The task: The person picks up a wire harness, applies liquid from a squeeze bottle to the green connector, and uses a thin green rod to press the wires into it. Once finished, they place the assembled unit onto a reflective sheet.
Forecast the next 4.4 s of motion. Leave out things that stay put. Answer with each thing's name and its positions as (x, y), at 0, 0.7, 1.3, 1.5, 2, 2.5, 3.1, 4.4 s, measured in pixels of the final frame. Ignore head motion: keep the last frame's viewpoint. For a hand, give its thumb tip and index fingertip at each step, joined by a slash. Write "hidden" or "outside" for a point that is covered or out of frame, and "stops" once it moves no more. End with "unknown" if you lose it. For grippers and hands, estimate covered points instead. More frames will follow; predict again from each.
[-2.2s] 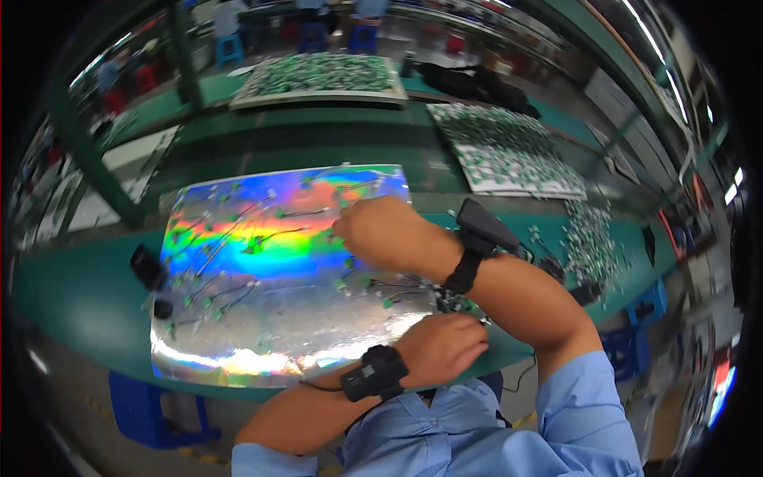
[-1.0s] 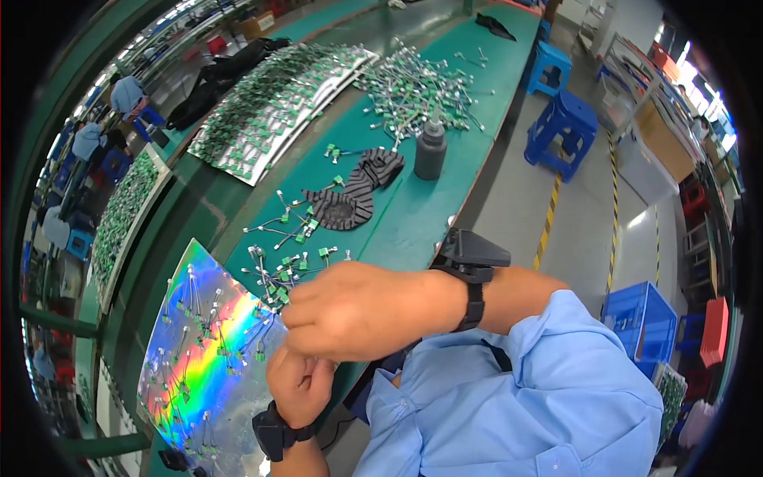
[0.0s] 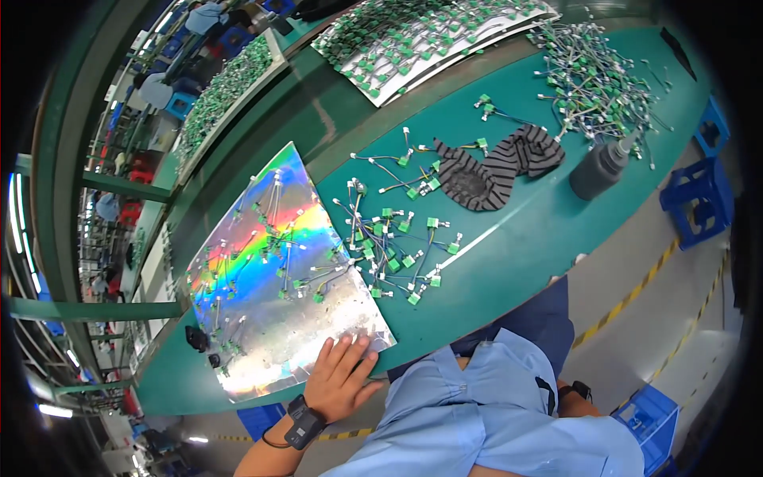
left hand: (378, 383)/(373, 352) (379, 394)/(355, 354) (385, 387)/(365, 346) (382, 375)/(364, 339) (367, 329)/(364, 319) (391, 301)/(388, 291) (398, 284)/(398, 274) (372, 273)/(374, 267)
right hand: (539, 376)/(539, 370) (518, 317)/(519, 314) (547, 294)/(549, 291) (566, 281)/(567, 280) (554, 273)/(552, 268) (520, 364)/(507, 353) (490, 282)/(489, 276) (483, 265)/(477, 251)

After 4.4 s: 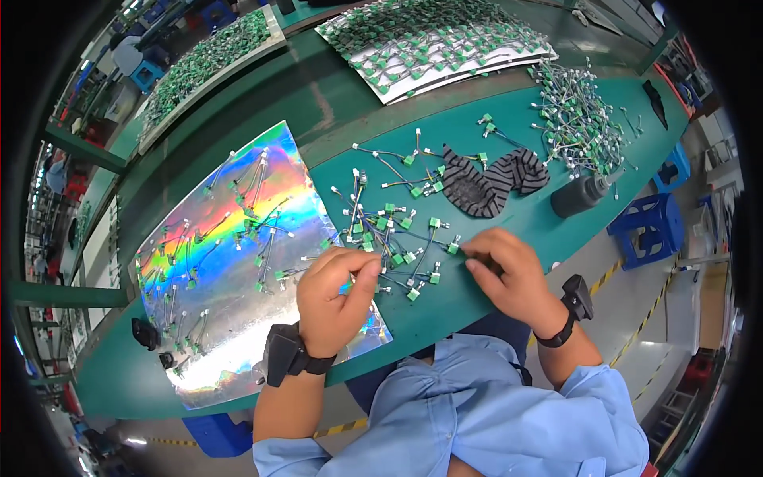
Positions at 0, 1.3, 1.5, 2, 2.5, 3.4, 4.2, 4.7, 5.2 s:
wire harness with green connector: (452, 247) (447, 241) (435, 271) (418, 272) (409, 278) (338, 236) (333, 238) (352, 263) (364, 266)
thin green rod: (493, 228) (493, 228) (493, 228) (493, 228) (493, 228) hidden (531, 233) (517, 315) (502, 303)
left hand: (373, 267)/(375, 261) (397, 277)/(396, 269) (401, 290)/(400, 267) (398, 298)/(394, 275) (396, 295)/(402, 280) (331, 253)/(323, 234) (337, 257)/(348, 234) (353, 287)/(373, 264) (355, 294)/(378, 278)
right hand: (473, 265)/(470, 252) (447, 222)/(448, 220) (432, 256)/(427, 255) (424, 285)/(418, 276) (424, 289)/(415, 276) (468, 247)/(466, 238) (493, 251)/(497, 243) (432, 306)/(435, 294) (408, 304)/(415, 291)

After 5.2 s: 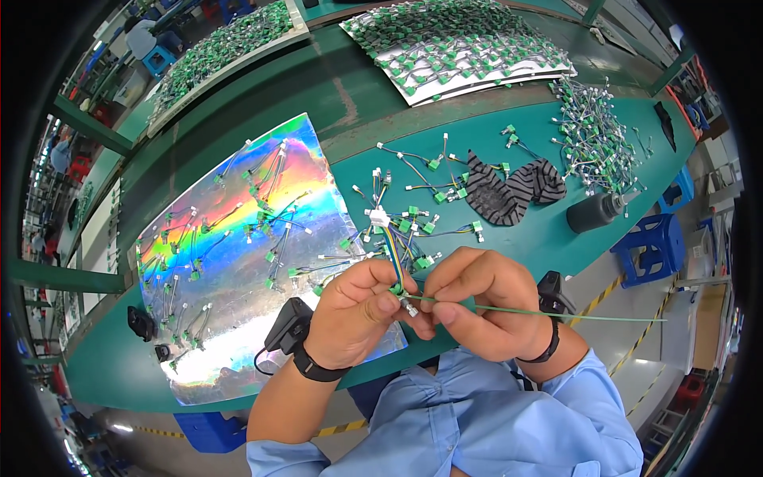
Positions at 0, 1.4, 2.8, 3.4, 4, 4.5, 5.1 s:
wire harness with green connector: (395, 268) (374, 267) (376, 271) (384, 266) (380, 254) stops
thin green rod: (534, 312) (492, 336) (522, 329) (489, 358) (490, 365) (513, 308) (485, 328)
left hand: (384, 297)/(407, 282) (381, 295)/(398, 279) (380, 299)/(401, 286) (387, 299)/(398, 282) (387, 291)/(392, 272) (388, 289)/(391, 275) (384, 280)/(389, 268)
right hand: (438, 309)/(448, 297) (418, 307)/(435, 309) (427, 316)/(442, 304) (421, 308)/(436, 309) (416, 300)/(432, 304) (424, 294)/(438, 283) (427, 300)/(437, 284)

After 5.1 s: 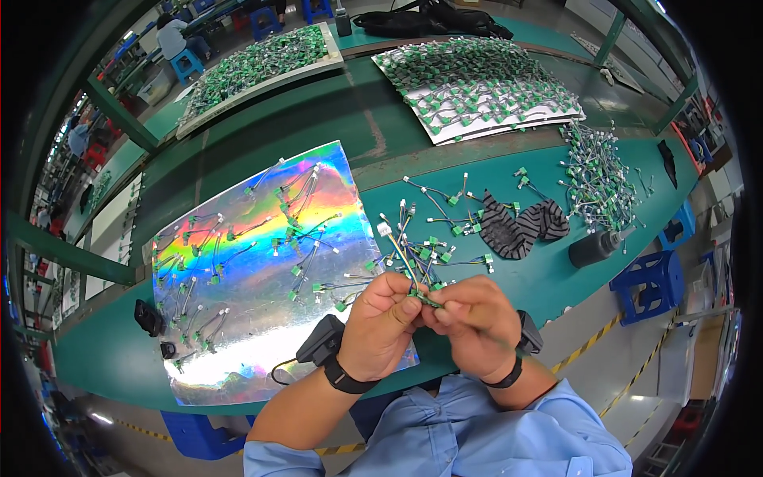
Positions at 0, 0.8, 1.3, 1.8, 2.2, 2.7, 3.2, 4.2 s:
wire harness with green connector: (407, 270) (404, 270) (443, 298) (454, 306) (445, 311) (425, 324) (445, 327) (456, 325)
thin green rod: (498, 340) (529, 325) (550, 292) (558, 297) (553, 296) (544, 285) (551, 274) (534, 282)
left hand: (409, 297)/(413, 288) (404, 298)/(418, 289) (430, 314)/(425, 290) (431, 318)/(434, 294) (417, 300)/(426, 282) (405, 302)/(424, 286) (418, 307)/(429, 289) (423, 312)/(431, 295)
right hand: (446, 317)/(457, 302) (468, 311)/(468, 305) (463, 302)/(456, 293) (457, 321)/(458, 304) (474, 305)/(467, 295) (543, 279)/(500, 295) (471, 306)/(480, 304) (467, 319)/(471, 311)

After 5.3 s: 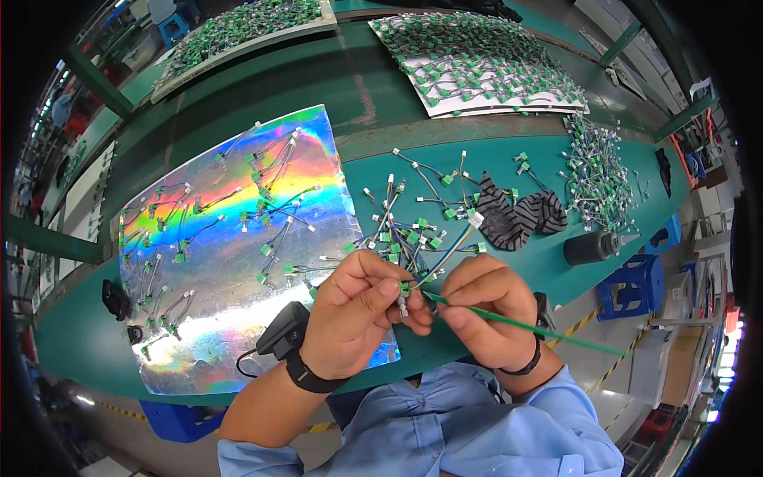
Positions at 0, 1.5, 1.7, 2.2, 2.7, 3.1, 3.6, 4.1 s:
wire harness with green connector: (429, 273) (435, 276) (436, 281) stops
thin green rod: (522, 324) (525, 328) (529, 322) (524, 298) (514, 321) (510, 334) (517, 333) (514, 319)
left hand: (387, 282)/(399, 279) (394, 281)/(396, 282) (395, 282)/(398, 284) (398, 286)/(401, 289) (397, 288)/(399, 288) (394, 283)/(399, 283) (392, 280)/(397, 280) (402, 287)/(404, 290)
right hand: (450, 315)/(462, 301) (436, 310)/(446, 301) (436, 311)/(445, 305) (446, 315)/(450, 305) (437, 322)/(446, 310) (430, 320)/(439, 311) (435, 312)/(446, 306) (439, 317)/(447, 306)

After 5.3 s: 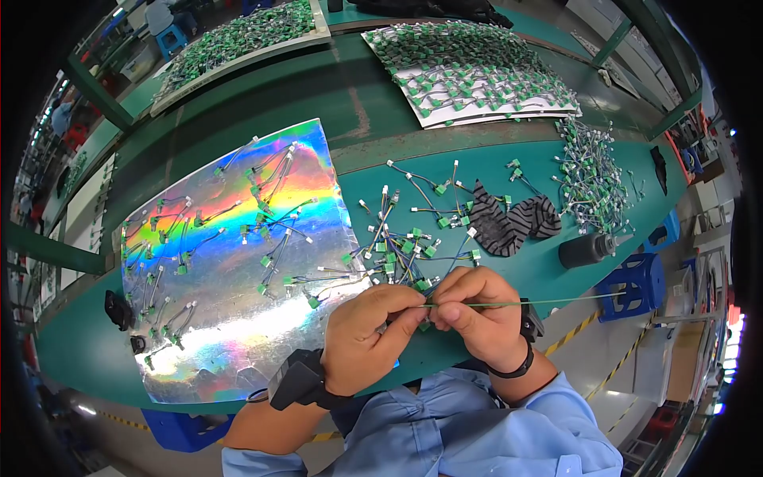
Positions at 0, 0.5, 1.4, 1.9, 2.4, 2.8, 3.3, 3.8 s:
wire harness with green connector: (411, 310) (435, 285) (436, 288) (443, 297) (440, 298) (437, 297) (433, 306) (436, 305)
thin green rod: (525, 302) (537, 266) (518, 225) (548, 226) (538, 263) (570, 297) (568, 319) (592, 298)
left hand: (410, 314)/(414, 296) (403, 299)/(400, 291) (415, 322)/(422, 292) (413, 324)/(413, 283) (415, 327)/(416, 288) (411, 320)/(407, 277) (407, 319)/(404, 278) (410, 322)/(413, 292)
right hand: (447, 312)/(451, 304) (469, 292)/(468, 284) (451, 283)/(448, 286) (460, 294)/(455, 284) (465, 304)/(466, 283) (475, 311)/(477, 296) (488, 310)/(491, 292) (499, 298)/(492, 281)

